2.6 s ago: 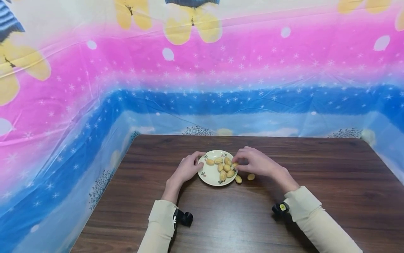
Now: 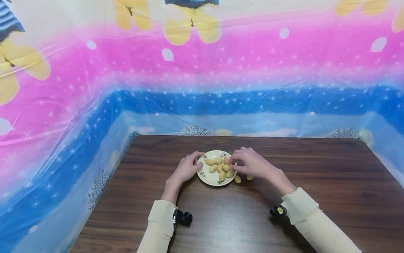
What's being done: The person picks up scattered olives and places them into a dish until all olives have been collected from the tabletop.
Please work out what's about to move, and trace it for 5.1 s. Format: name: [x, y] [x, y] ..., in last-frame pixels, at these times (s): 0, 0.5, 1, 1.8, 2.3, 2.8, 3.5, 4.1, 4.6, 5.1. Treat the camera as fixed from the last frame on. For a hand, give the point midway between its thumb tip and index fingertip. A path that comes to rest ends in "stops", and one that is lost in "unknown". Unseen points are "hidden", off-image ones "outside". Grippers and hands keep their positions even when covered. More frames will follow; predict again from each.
yellow olive: [238, 179] [238, 179] [239, 180] [235, 177] [224, 174] [216, 173] stops
right hand: [224, 165] [230, 176] [233, 179] [229, 175] [219, 173] [211, 172] [209, 169] [217, 169] [226, 170] [233, 173]

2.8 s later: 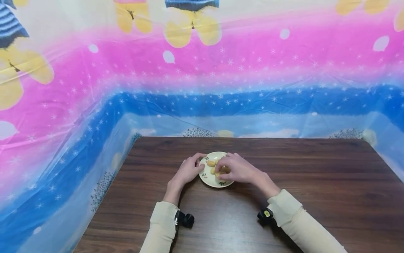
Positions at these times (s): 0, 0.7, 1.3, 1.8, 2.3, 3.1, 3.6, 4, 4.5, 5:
yellow olive: hidden hidden hidden hidden hidden [251, 179] [242, 177] [235, 176] [228, 175] [219, 176]
right hand: [212, 173] [211, 171] [219, 170] [227, 171] [235, 174] [242, 177] [235, 175] [228, 175] [221, 175] [212, 175]

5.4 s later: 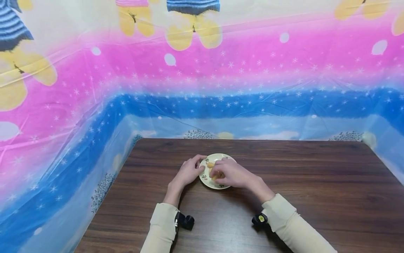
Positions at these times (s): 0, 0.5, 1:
right hand: [209, 177] [208, 179] [220, 173]

